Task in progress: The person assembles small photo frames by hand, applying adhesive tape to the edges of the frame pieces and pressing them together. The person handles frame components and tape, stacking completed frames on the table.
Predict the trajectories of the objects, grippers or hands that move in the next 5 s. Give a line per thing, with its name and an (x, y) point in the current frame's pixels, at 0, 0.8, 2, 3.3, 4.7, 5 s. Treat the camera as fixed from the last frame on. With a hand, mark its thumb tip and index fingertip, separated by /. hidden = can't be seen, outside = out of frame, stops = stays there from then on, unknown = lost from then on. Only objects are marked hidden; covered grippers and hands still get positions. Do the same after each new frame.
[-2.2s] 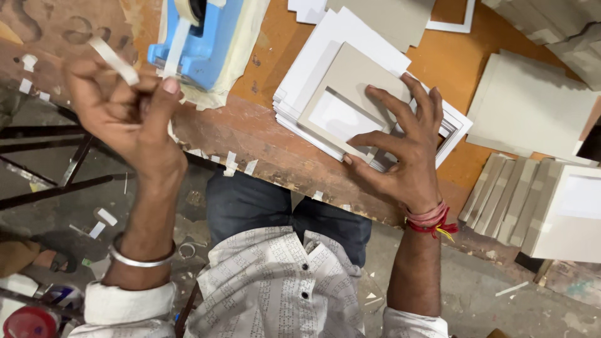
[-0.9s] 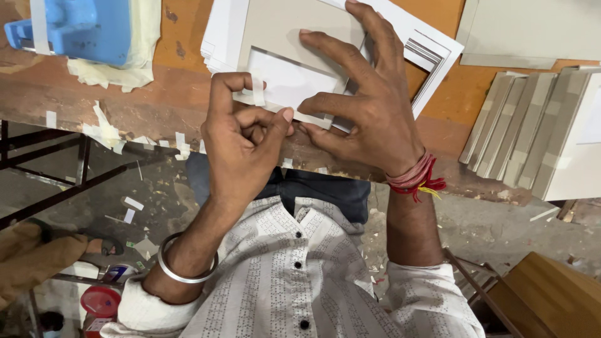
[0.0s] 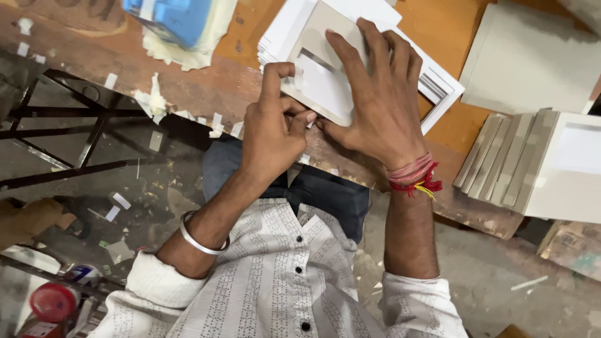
grey cardboard photo frame with window: (327, 64) (299, 128) (362, 61) (347, 76) (347, 95) (358, 104)
strip of masking tape: (299, 77) (224, 76) (318, 45) (316, 62) (333, 143) (356, 148)
strip of masking tape: (310, 122) (277, 152) hidden hidden hidden hidden
left hand: (310, 111)/(291, 70) (279, 126)/(216, 73) (322, 101)/(306, 36) (314, 113)/(313, 52) (335, 145)/(328, 157) (342, 155)/(337, 155)
right hand: (329, 127)/(335, 35) (310, 206)/(304, 110) (346, 126)/(404, 66) (334, 132)/(350, 93) (364, 144)/(373, 108) (375, 157)/(385, 111)

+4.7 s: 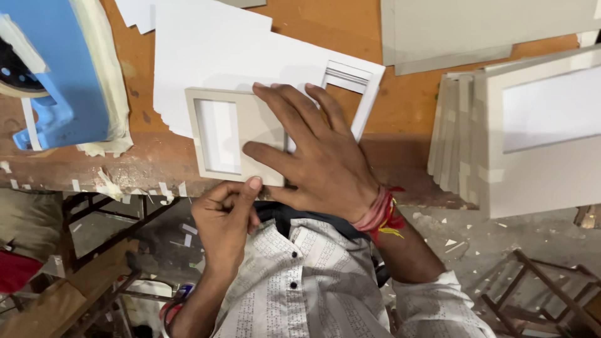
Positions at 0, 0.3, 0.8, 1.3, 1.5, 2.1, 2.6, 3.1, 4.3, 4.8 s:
grey cardboard photo frame with window: (237, 136) (244, 147) (237, 177) (250, 168) (250, 134) (157, 156) (185, 161) (209, 143) (231, 133) (229, 129)
strip of masking tape: (255, 180) (261, 193) (270, 233) (268, 228) (252, 201) (131, 122) (174, 122) (196, 102) (216, 90) (214, 86)
strip of masking tape: hidden hidden (181, 187) (199, 145) (206, 128) hidden hidden hidden hidden hidden
strip of masking tape: hidden hidden hidden hidden hidden hidden hidden hidden (32, 151) (38, 176)
left hand: (255, 184)/(257, 195) (258, 198)/(259, 195) (257, 226)/(252, 219) (247, 221)/(239, 204) (240, 214)/(241, 196) (133, 181)/(97, 158) (172, 199)/(151, 188) (181, 183)/(176, 179) (33, 170)/(43, 180) outside/(44, 182)
right hand: (263, 189)/(254, 150) (275, 203)/(262, 153) (284, 251)/(273, 197) (266, 241)/(277, 193) (255, 209)/(274, 161) (199, 225)/(183, 184) (201, 209)/(193, 154) (232, 196)/(220, 149) (232, 185)/(220, 141) (233, 181)/(222, 138)

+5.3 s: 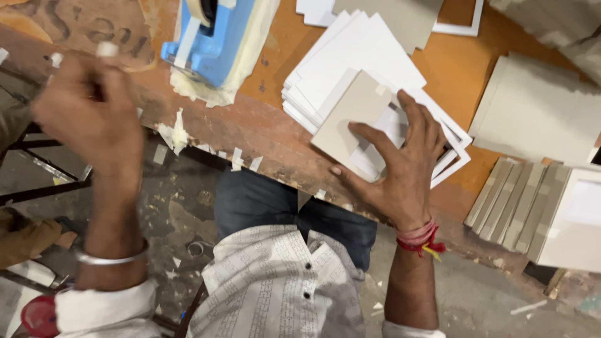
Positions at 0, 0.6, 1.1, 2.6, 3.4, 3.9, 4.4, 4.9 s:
grey cardboard photo frame with window: (362, 127) (365, 128) (360, 133) (372, 145) (365, 163) (372, 148) (364, 149) (375, 143)
strip of masking tape: (380, 91) (383, 93) (371, 98) (380, 106) hidden hidden hidden hidden
strip of masking tape: (107, 50) (115, 57) (285, 145) (307, 146) (304, 169) (286, 148) (290, 136) (293, 125)
strip of masking tape: hidden (185, 61) (328, 172) (344, 182) hidden hidden hidden hidden
left hand: (106, 62)/(118, 84) (174, 84)/(121, 54) (319, 172)/(295, 141) (343, 181)/(311, 133) (342, 199)/(311, 159) (326, 210)/(282, 143) (328, 165)/(290, 117) (333, 162)/(290, 127)
right hand: (333, 170)/(356, 131) (335, 173)/(357, 133) (337, 177)/(351, 139) (349, 192)/(366, 151) (359, 218)/(379, 172) (333, 187)/(371, 156) (352, 197)/(377, 156) (364, 181)/(391, 147)

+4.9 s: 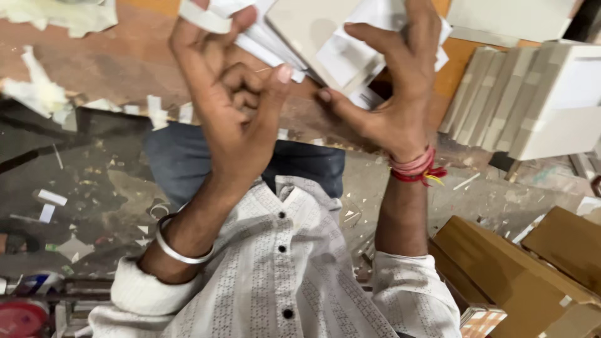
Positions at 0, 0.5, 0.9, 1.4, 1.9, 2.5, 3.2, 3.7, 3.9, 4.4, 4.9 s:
grey cardboard photo frame with window: (333, 33) outside outside (591, 98) stops
white and grey die-cut frame sheet: outside outside outside outside (317, 8) (314, 90) (302, 136) (322, 149) (301, 152) (371, 24) (379, 32)
strip of masking tape: (205, 17) (212, 21) (229, 22) (214, 27) (205, 43) (166, 22) (252, 80) (276, 165) (195, 242) (242, 118) (259, 126)
left hand: (280, 71)/(200, 20) (268, 65)/(206, 21) (275, 73)/(238, 25) (277, 55)/(223, 13) (266, 65)/(207, 21) (270, 85)/(181, 8) (311, 103)/(265, 60) (312, 123)/(306, 90) (270, 145)/(235, 121) (309, 112)/(234, 60) (316, 114)/(258, 79)
right hand: (326, 92)/(355, 36) (507, 146)/outside (542, 143)/outside (397, 131)/(415, 123) (369, 106)/(376, 111) (361, 137)/(396, 92) (316, 148)/(367, 98) (348, 150)/(362, 105) (379, 128)/(375, 116) (324, 80)/(318, 69) (316, 92)/(315, 69)

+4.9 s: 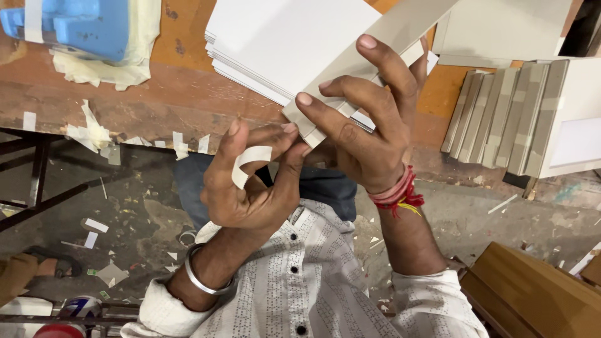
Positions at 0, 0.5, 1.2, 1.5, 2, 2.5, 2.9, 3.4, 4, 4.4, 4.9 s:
white and grey die-cut frame sheet: (366, 66) (362, 71) (358, 76) (358, 78) (357, 82) (366, 85) (365, 76) (359, 76) (280, 44) (348, 58) (371, 54)
strip of masking tape: (247, 160) (237, 154) (282, 152) (311, 148) (321, 140) hidden hidden hidden hidden hidden hidden
left hand: (302, 145)/(239, 123) (265, 154)/(251, 126) (277, 152)/(289, 136) (307, 154)/(308, 164) (315, 148)/(303, 171) (293, 126)/(280, 124) (327, 156)/(305, 131) (330, 146)/(310, 136) (208, 78)/(212, 72) (272, 106)/(282, 101) (300, 116)/(297, 99)
right hand: (302, 126)/(299, 107) (322, 118)/(303, 106) (292, 146)/(307, 106) (298, 130)/(308, 105) (299, 141)/(304, 110) (301, 140)/(307, 115) (298, 140)/(305, 109) (300, 137)/(310, 101) (323, 154)/(364, 105) (296, 120)/(319, 74) (296, 118)/(335, 69)

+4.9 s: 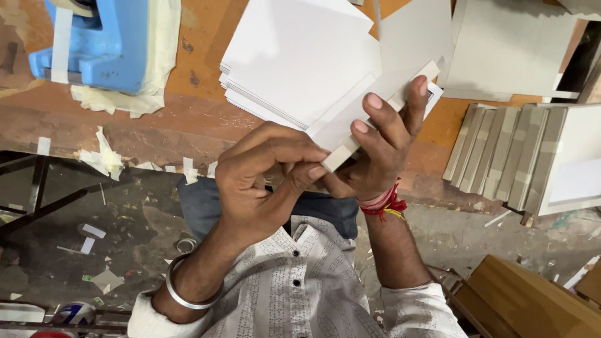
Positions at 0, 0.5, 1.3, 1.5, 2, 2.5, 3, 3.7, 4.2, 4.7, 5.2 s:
white and grey die-cut frame sheet: (385, 99) (385, 98) (376, 100) (373, 100) (374, 100) (370, 100) (368, 103) (373, 107) (374, 111) (389, 110) (385, 106)
strip of masking tape: hidden hidden (46, 39) (59, 75) (61, 79) hidden hidden outside (228, 122) (273, 86) (298, 93)
strip of masking tape: hidden hidden hidden hidden hidden hidden (75, 77) (57, 108) (306, 183) (333, 169) (329, 164)
left hand: (320, 169)/(318, 152) (321, 165)/(320, 150) (50, 69)/(43, 80) (64, 98)/(65, 117) (64, 90)/(63, 110) (44, 85)/(11, 95) (53, 102)/outside (40, 99)/outside (293, 172)/(230, 124) (324, 158)/(269, 100) (323, 146)/(291, 107)
right hand: (313, 161)/(355, 123) (304, 171)/(346, 127) (310, 152)/(344, 126) (306, 152)/(342, 126) (307, 151)/(345, 127) (307, 148)/(346, 121) (308, 149)/(345, 122) (310, 152)/(348, 126) (301, 158)/(341, 127) (298, 163)/(346, 124) (316, 162)/(344, 129)

